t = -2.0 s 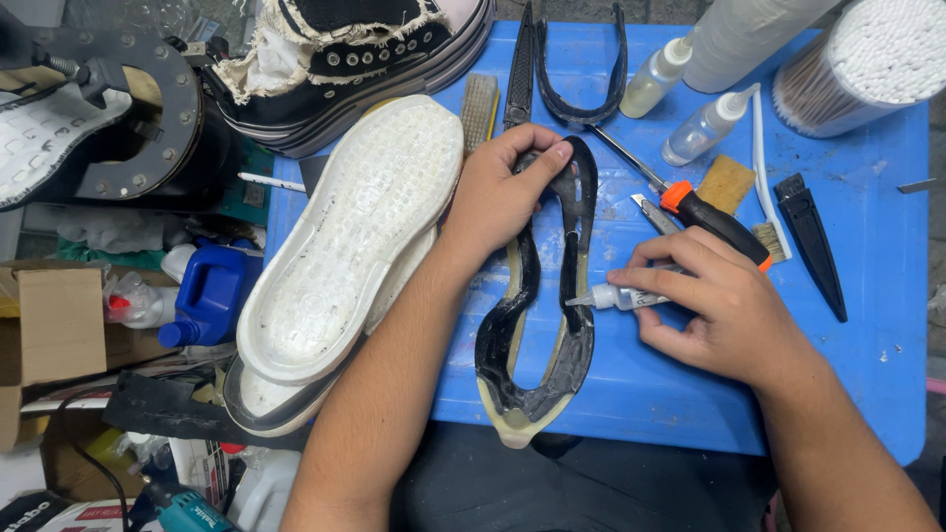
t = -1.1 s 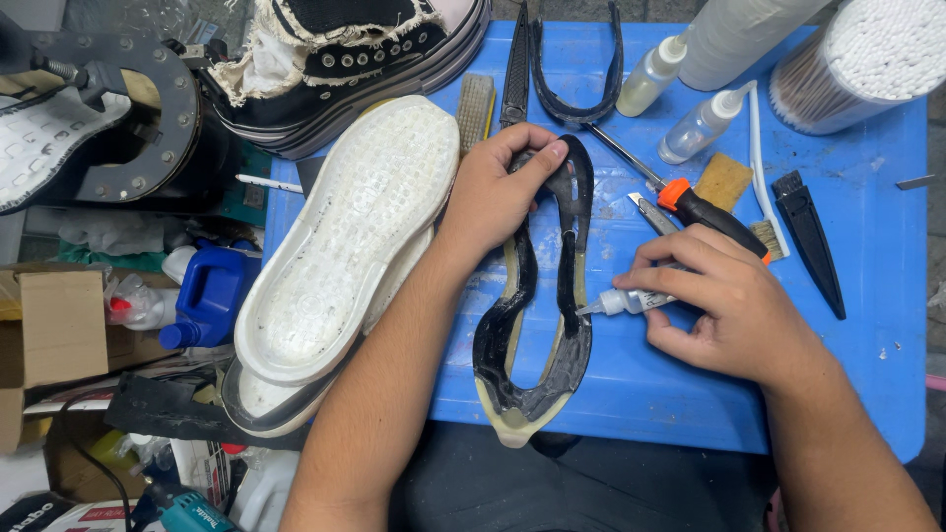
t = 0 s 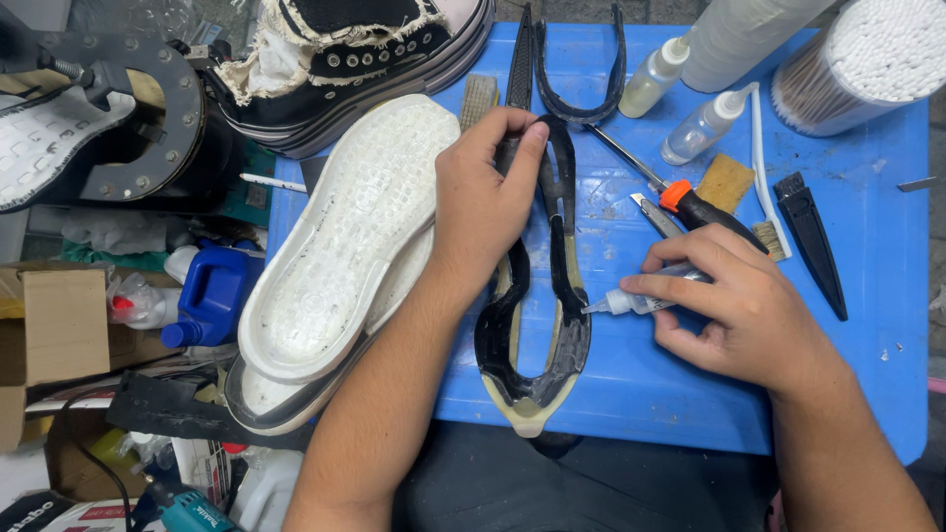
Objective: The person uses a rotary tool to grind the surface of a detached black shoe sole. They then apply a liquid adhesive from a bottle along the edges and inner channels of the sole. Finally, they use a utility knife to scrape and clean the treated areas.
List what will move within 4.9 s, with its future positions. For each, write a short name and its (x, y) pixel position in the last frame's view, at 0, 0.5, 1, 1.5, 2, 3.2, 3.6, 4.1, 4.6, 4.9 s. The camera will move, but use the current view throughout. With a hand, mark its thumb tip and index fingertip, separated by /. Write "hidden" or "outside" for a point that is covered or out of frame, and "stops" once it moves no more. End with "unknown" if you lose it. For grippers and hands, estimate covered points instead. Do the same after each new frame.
small clear glue bottle with label: (646, 294) (645, 296) (645, 312) (644, 305) (635, 305) (637, 326) (648, 306) (649, 305) (649, 320) (647, 325)
left hand: (541, 128)/(538, 127) (521, 115)/(519, 116) (516, 112)/(514, 113) (514, 111)/(513, 108) (540, 140)/(529, 106) (538, 138)/(529, 107) (538, 137)/(529, 106) (535, 143)/(526, 101) (523, 130)/(518, 96) (509, 125)/(507, 92)
right hand: (662, 316)/(629, 286) (659, 316)/(630, 286) (660, 329)/(628, 300) (651, 325)/(625, 288) (642, 325)/(613, 288) (646, 347)/(612, 312) (655, 330)/(624, 290) (655, 327)/(627, 288) (655, 339)/(624, 305) (654, 344)/(623, 311)

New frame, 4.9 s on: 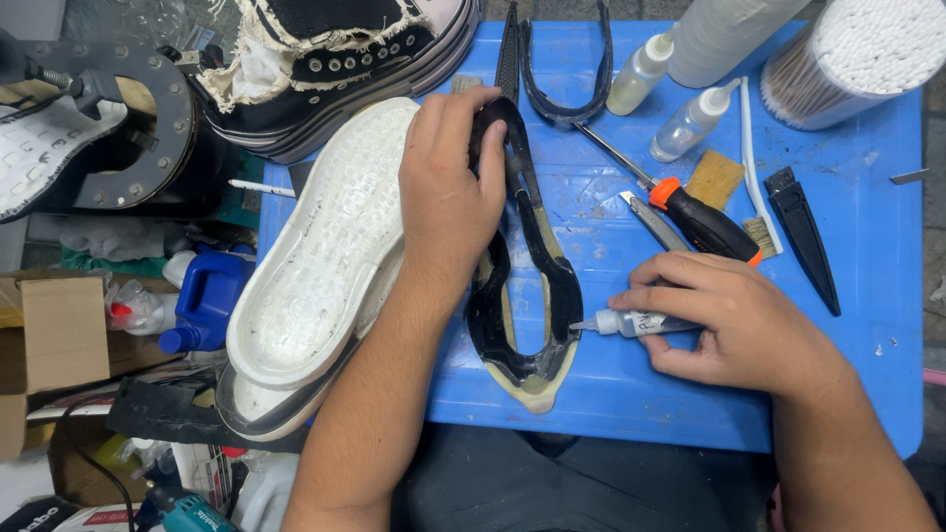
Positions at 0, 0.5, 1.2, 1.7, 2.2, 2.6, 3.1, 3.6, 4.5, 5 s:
black and tan cut-out shoe sole: (520, 260) (518, 249) (489, 276) (480, 269) stops
small clear glue bottle with label: (641, 322) (665, 306) (679, 308) (676, 311) (663, 309) (661, 312) (654, 308) (649, 302) (651, 319) (652, 311)
left hand: (497, 125)/(494, 92) (468, 131)/(462, 96) (536, 288)/(573, 245) (529, 282)/(557, 245) stops
right hand: (648, 341)/(617, 309) (667, 333)/(649, 282) (674, 334)/(663, 286) (668, 335)/(657, 290) (656, 331)/(646, 287) (656, 331)/(644, 287) (658, 331)/(631, 291) (655, 326)/(627, 285) (659, 338)/(624, 306) (663, 333)/(630, 299)

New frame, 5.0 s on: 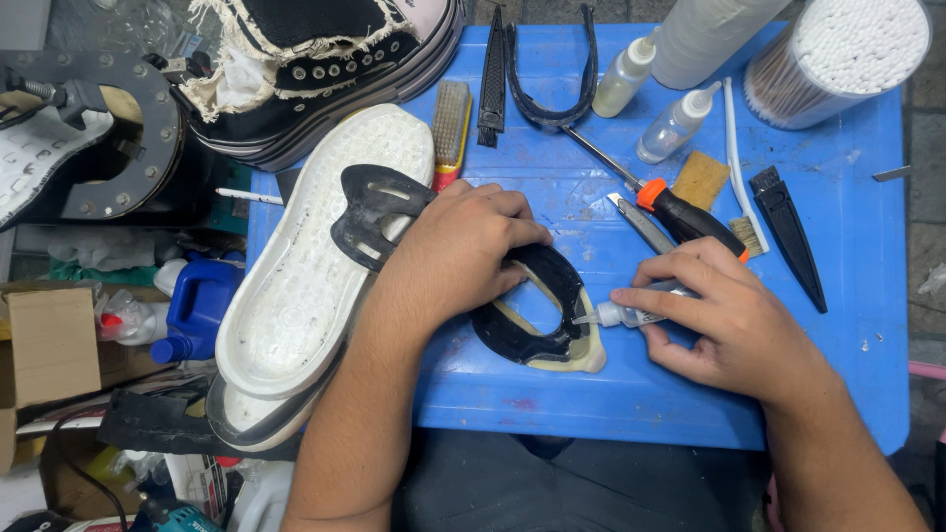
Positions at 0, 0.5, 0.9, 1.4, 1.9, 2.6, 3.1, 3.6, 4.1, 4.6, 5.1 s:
black and tan cut-out shoe sole: (467, 267) (470, 266) (477, 271) (484, 261) (490, 253) (479, 234) hidden (505, 387) (535, 401) (559, 431) (576, 425)
small clear glue bottle with label: (639, 310) (651, 298) (661, 282) (662, 278) (675, 271) (670, 275) (666, 300) (672, 317) (681, 323) (683, 318) (733, 399)
left hand: (518, 280)/(544, 239) (520, 277)/(543, 234) (526, 279)/(546, 230) (535, 262)/(554, 212) (540, 235)/(549, 182) (535, 167)/(518, 107) (511, 139)/(458, 110) (502, 259)/(450, 251) (510, 301)/(449, 294) (501, 257)/(467, 213) (505, 247)/(480, 198)
right hand: (650, 332)/(617, 298) (649, 319)/(646, 275) (655, 303)/(669, 256) (652, 299)/(680, 249) (664, 294)/(714, 225) (664, 294)/(716, 220) (661, 294)/(708, 222) (660, 295)/(714, 220) (659, 302)/(708, 226) (655, 300)/(691, 224) (699, 345)/(732, 240)

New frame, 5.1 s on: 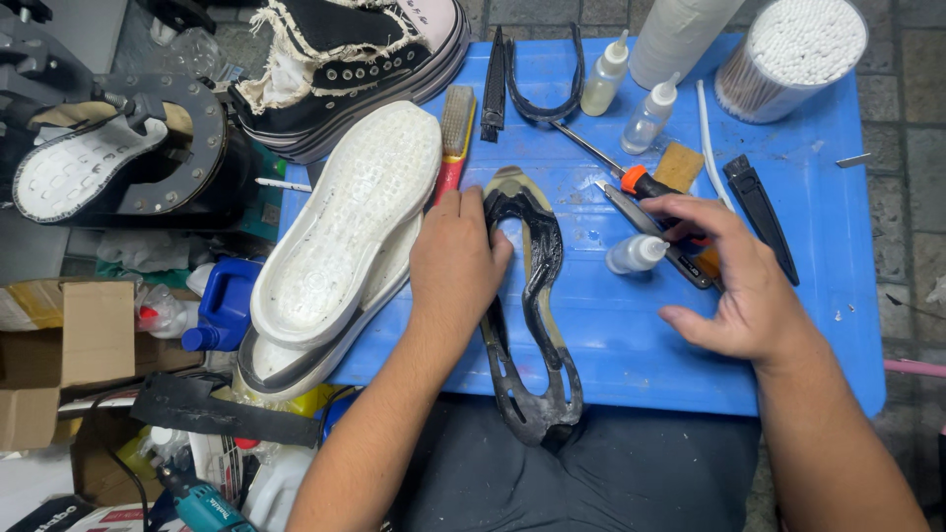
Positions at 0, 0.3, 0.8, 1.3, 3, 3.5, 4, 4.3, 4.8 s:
black and tan cut-out shoe sole: (528, 304) (542, 329) (756, 418) (837, 407) outside hidden hidden hidden hidden
small clear glue bottle with label: (636, 254) (636, 254) (636, 254) (636, 254) (636, 254) (636, 254) (636, 254) (648, 247) (846, 157)
black and tan cut-out shoe sole with whitish residue: hidden hidden hidden outside hidden (567, 321) (528, 309) (538, 318) (539, 328)
left hand: (498, 234)/(476, 191) (511, 240)/(489, 189) (651, 301)/(644, 214) (776, 345)/(785, 279) (624, 371)/(630, 352) (501, 332)/(543, 263) (482, 245)/(509, 230) (498, 268)/(513, 240) (508, 280)/(504, 244)
right hand: (662, 306)/(681, 210) (797, 324)/(770, 295) (730, 356)/(671, 312) (861, 403)/(808, 361) unknown

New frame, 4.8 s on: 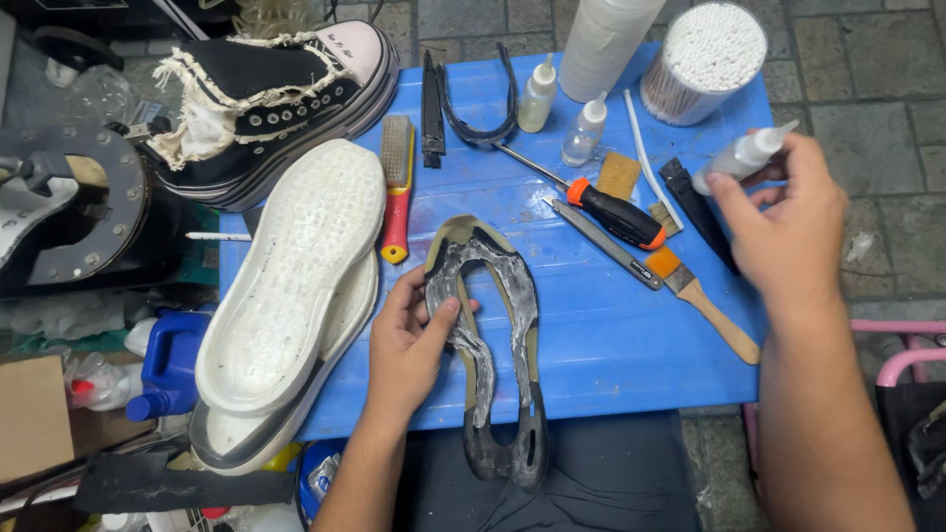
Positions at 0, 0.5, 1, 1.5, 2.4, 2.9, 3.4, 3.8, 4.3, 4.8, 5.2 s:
screwdriver with black and orange handle: (579, 192) (579, 192) (579, 192) (574, 185) (598, 219) (631, 234) (580, 237) (566, 280) (603, 315) (630, 323) (650, 292)
black U-shaped rubber strip: (483, 134) (483, 134) (483, 134) (483, 134) (465, 183) (469, 179) (462, 171) (462, 171) (462, 171) (462, 171) (474, 170)
left hand: (453, 303)/(445, 266) (449, 295)/(438, 262) (457, 301)/(425, 245) (473, 235)/(476, 203) (551, 231)/(552, 194) (465, 202)/(473, 144) (585, 262)/(574, 231) (540, 292)/(544, 281) (572, 319)/(575, 312) (592, 326)/(595, 314) (492, 194)/(481, 141)
right hand: (716, 177)/(752, 146) (711, 171)/(750, 134) (660, 262)/(669, 252) (585, 216)/(587, 188) (617, 239)/(615, 205) (655, 258)/(647, 220) (603, 265)/(595, 222) (597, 320)/(584, 272) (619, 346)/(609, 300) (653, 343)/(628, 327) (650, 322)/(632, 290)

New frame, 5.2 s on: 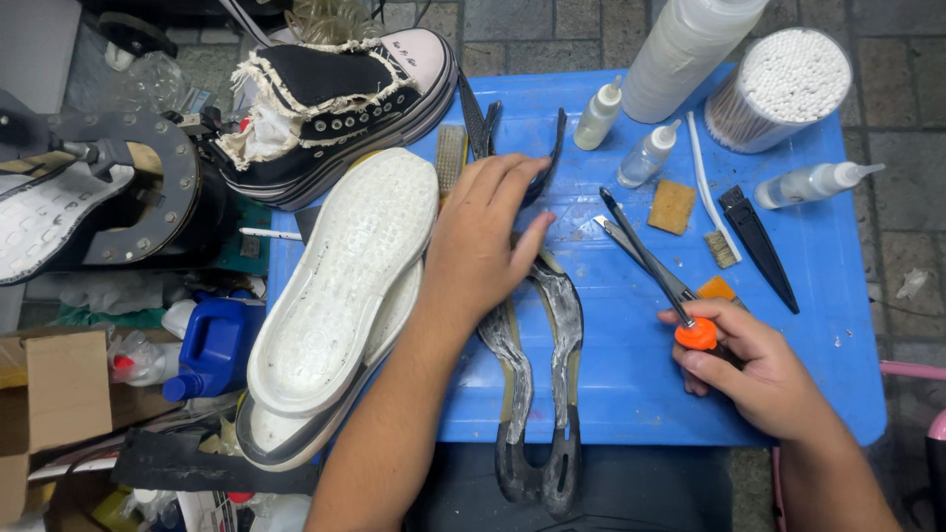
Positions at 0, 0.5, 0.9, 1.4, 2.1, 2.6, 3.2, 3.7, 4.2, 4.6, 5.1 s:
screwdriver with black and orange handle: (693, 330) (672, 253) (633, 242) (663, 248) (674, 235) (688, 225) (658, 238) (575, 297) (578, 305) (641, 292) (668, 338)
black U-shaped rubber strip: (529, 192) (538, 185) (533, 234) (532, 247) (536, 269) (528, 229) (546, 171) (535, 176) stops
left hand: (544, 217)/(540, 164) (508, 198)/(512, 172) (516, 191)/(510, 176) (536, 200)/(522, 173) (514, 281)/(526, 255) (517, 249)/(521, 228) (556, 196)/(552, 139) (470, 167)/(512, 217) (471, 145)/(507, 193) (536, 159)/(561, 197) (615, 328)/(591, 318)
right hand: (688, 359)/(670, 323) (641, 276)/(655, 248) (593, 270)/(616, 230) (609, 284)/(641, 246) (623, 261)/(652, 227) (682, 241)/(669, 219) (647, 263)/(632, 235) (557, 313)/(556, 280) (569, 327)/(565, 294) (630, 323)/(625, 278) (679, 372)/(655, 313)

